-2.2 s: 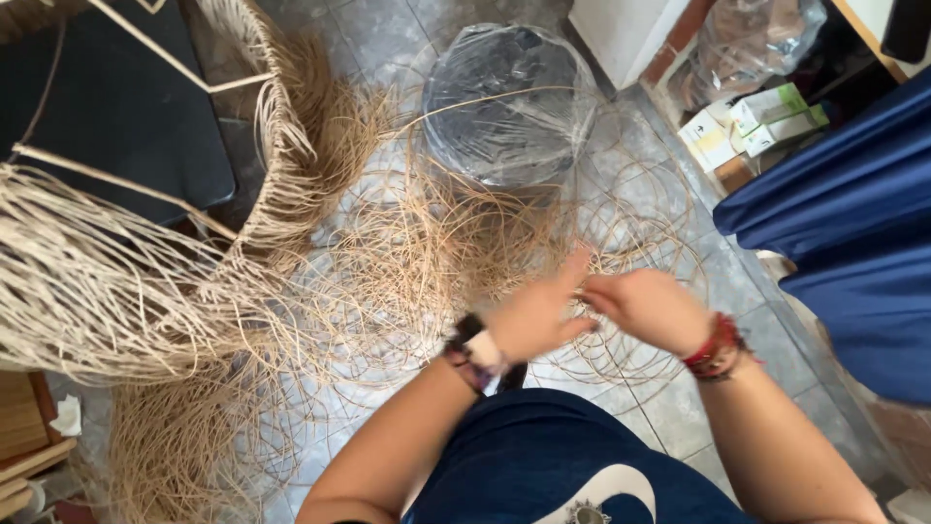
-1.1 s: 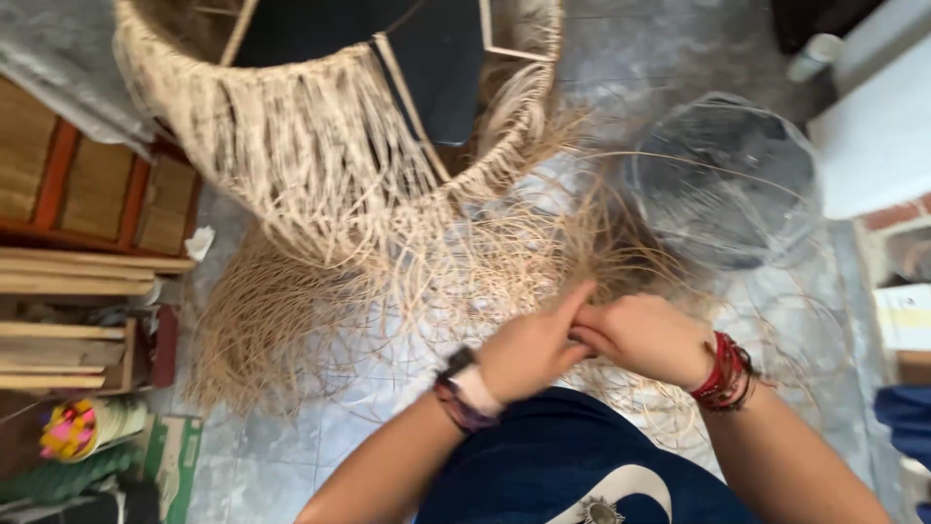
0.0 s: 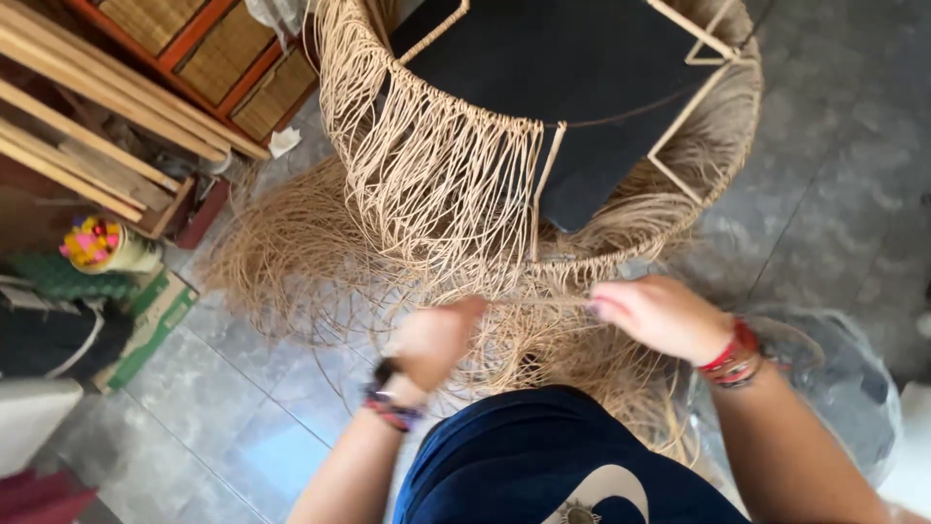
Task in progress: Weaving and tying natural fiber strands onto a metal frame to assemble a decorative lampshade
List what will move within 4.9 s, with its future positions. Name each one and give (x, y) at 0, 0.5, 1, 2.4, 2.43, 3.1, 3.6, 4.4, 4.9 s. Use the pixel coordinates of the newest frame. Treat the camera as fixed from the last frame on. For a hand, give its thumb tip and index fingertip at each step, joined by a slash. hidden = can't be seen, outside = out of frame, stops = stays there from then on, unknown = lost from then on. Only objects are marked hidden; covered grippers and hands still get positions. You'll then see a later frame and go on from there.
tan fiber strand: (535, 301) (553, 272) (542, 238) (541, 143) (541, 144) (550, 163) (562, 139) (552, 172) (553, 172)
left hand: (489, 321)/(467, 321) (510, 285)/(519, 275) (481, 247)/(485, 244) (545, 185)/(540, 161) (551, 190)/(540, 161) (551, 209)/(559, 222) (559, 144)/(549, 138) (564, 215)/(565, 211) (585, 229)/(583, 246)
right hand: (597, 315)/(585, 306) (612, 269)/(585, 261) (611, 241)/(592, 233) (553, 122)/(557, 130) (553, 122)/(557, 131) (563, 173)/(548, 156) (573, 163)/(570, 157) (566, 180)/(565, 181) (569, 188)/(560, 179)

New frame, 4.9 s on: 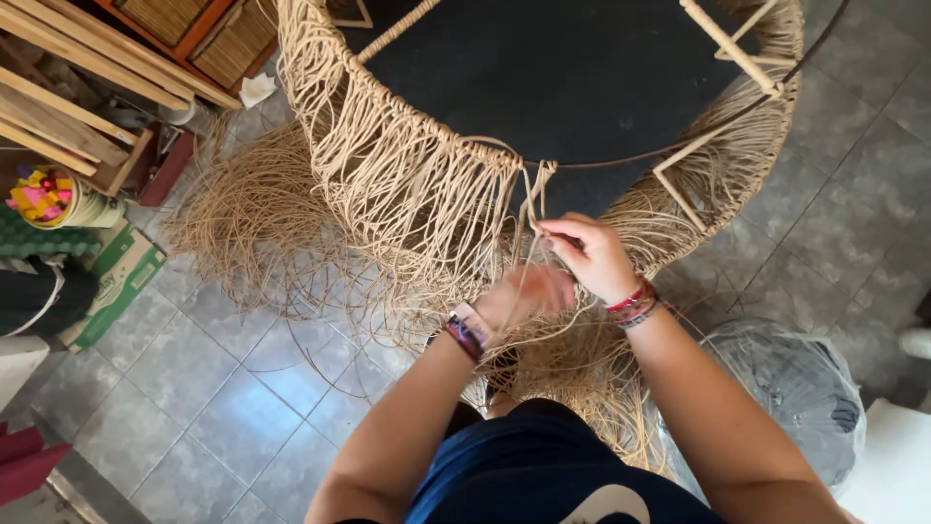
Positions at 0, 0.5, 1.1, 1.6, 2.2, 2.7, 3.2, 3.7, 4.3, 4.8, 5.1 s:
tan fiber strand: (532, 218) (530, 220) (530, 218) (524, 218) (521, 218) (515, 219) (537, 195) (535, 182) (531, 194) (533, 205) (529, 210)
left hand: (561, 292)/(557, 311) (546, 323)/(569, 333) (541, 370)/(530, 380) (526, 268)/(547, 291) (513, 305)/(517, 300) (499, 304)/(493, 315) (510, 139)/(534, 166) (496, 49)/(500, 98) (463, 53)/(485, 87) (485, 160)/(502, 207) (530, 234)/(526, 267)
right hand: (548, 239)/(539, 228) (547, 233)/(539, 224) (548, 232)/(537, 224) (540, 233)/(529, 221) (536, 238)/(526, 225) (524, 234)/(515, 225) (548, 228)/(543, 218) (549, 249)/(540, 239) (554, 253)/(546, 245) (539, 271)/(520, 269) (527, 279)/(529, 283)

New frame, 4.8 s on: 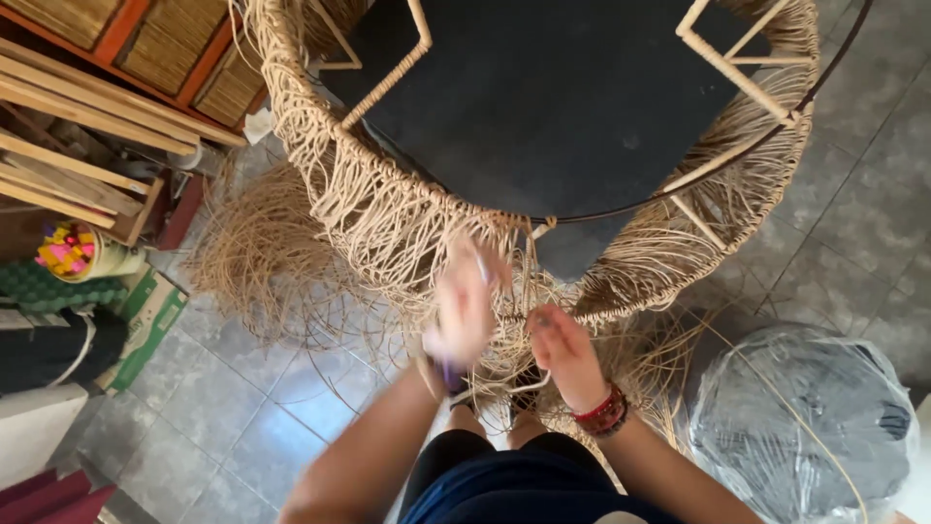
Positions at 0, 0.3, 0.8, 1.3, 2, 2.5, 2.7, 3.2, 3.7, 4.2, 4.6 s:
tan fiber strand: (529, 272) (528, 269) (515, 259) (514, 271) hidden hidden hidden hidden hidden hidden hidden
tan fiber strand: hidden hidden hidden hidden hidden hidden (626, 415) outside outside outside outside
left hand: (473, 237)/(496, 279) (531, 294)/(530, 326) (548, 303)/(540, 314) (446, 366)/(448, 331) (589, 518)/outside (563, 471)/(565, 471) (552, 468)/(554, 471) outside outside outside outside
right hand: (546, 321)/(526, 321) (534, 332)/(537, 333) (525, 233)/(524, 210) (559, 263)/(569, 223) outside/(613, 521) (600, 438)/(596, 431) (620, 427)/(612, 417) outside outside outside outside

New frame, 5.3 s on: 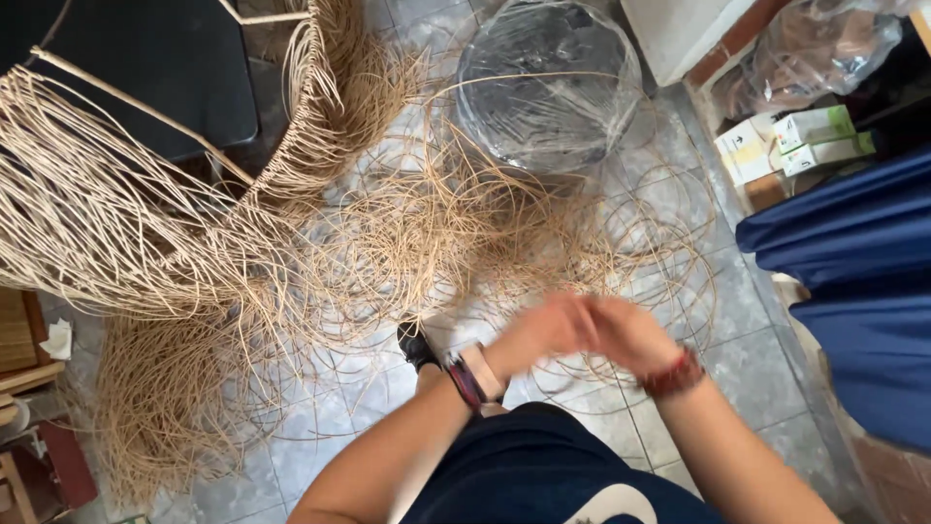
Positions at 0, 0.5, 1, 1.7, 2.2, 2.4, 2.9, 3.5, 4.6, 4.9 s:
tan fiber strand: (589, 295) (618, 321) (608, 279) (570, 259) (559, 328) (563, 311) (562, 305) (605, 322) (412, 276) (313, 262)
left hand: (569, 337)/(573, 343) (527, 263)/(541, 258) (533, 361)/(529, 360) (547, 331)/(570, 318) (474, 203)/(498, 212) (524, 253)/(545, 257) (564, 284)/(598, 284) (516, 299)/(505, 312) (339, 343)/(317, 292) (267, 317)/(266, 327)
right hand: (591, 301)/(552, 304) (605, 347)/(586, 367) (637, 276)/(614, 274) (575, 276)/(557, 292) (563, 348)/(549, 365) (567, 330)/(548, 349) (558, 337)/(547, 364) (651, 340)/(649, 344) (464, 266)/(466, 268) (370, 237)/(374, 239)

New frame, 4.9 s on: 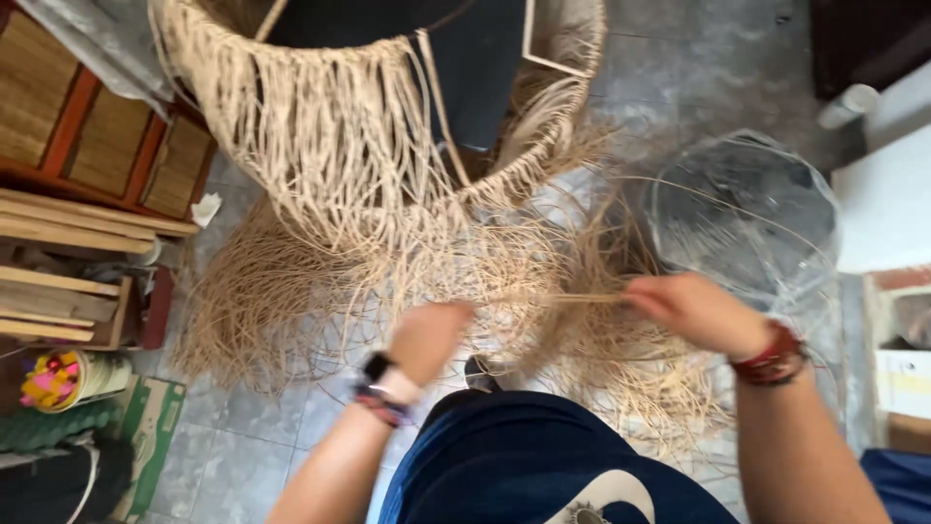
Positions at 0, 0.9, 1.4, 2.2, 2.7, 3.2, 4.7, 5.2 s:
tan fiber strand: (553, 298) (446, 201) (453, 156) (452, 34) (423, 68) (438, 64) (445, 89) (440, 91)
left hand: (483, 319)/(468, 324) (409, 240)/(409, 247) (422, 178)/(427, 166) (433, 86)/(430, 69) (439, 96)/(426, 88) (466, 104)/(474, 101) (530, 167)/(537, 168) (512, 149)/(522, 153)
right hand: (629, 310)/(622, 310) (487, 178)/(485, 188) (498, 136)/(472, 142) outside/(481, 15) (420, 43)/(423, 53) (459, 80)/(446, 83) (447, 74)/(450, 76) (444, 82)/(444, 85)

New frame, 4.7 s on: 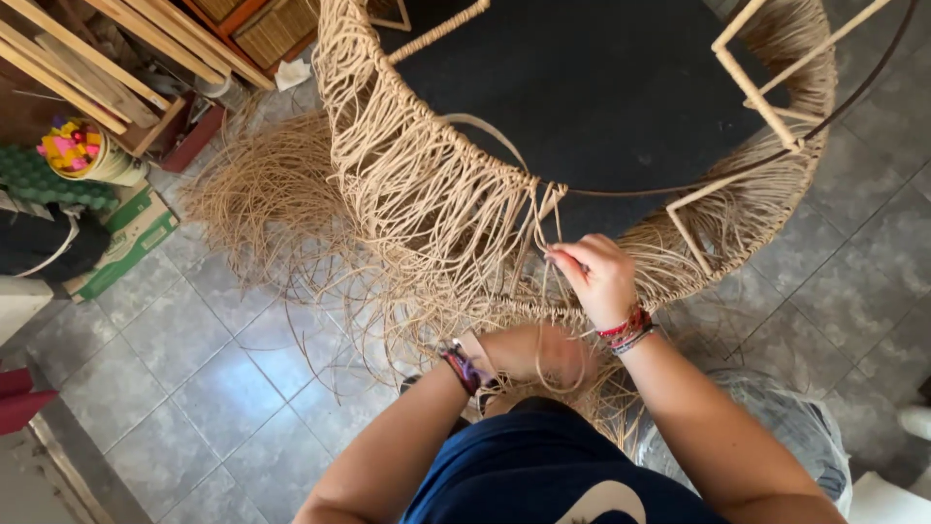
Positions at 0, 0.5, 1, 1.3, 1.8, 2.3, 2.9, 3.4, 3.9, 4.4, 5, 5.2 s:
tan fiber strand: (543, 243) (537, 242) (533, 244) (534, 245) (530, 241) (531, 241) (529, 239) (532, 239) (543, 225) (543, 221) (549, 221) (532, 250)
left hand: (565, 380)/(573, 379) (562, 349)/(569, 358) (553, 360)/(552, 375) (538, 347)/(530, 365) (527, 346)/(528, 347) (522, 359)/(521, 366) (515, 357)/(516, 384) (521, 258)/(534, 240) (534, 201)/(533, 203) (514, 99)/(535, 143) (468, 60)/(504, 106) (499, 205)/(549, 220)
right hand: (550, 251)/(552, 251) (542, 250)/(541, 250) (541, 251)/(536, 251) (546, 261)/(543, 251) (539, 258)/(533, 248) (537, 251)/(529, 243) (534, 254)/(527, 248) (530, 259)/(524, 259) (555, 247)/(544, 236) (553, 263)/(533, 272) (550, 293)/(546, 318) (522, 312)/(512, 324)

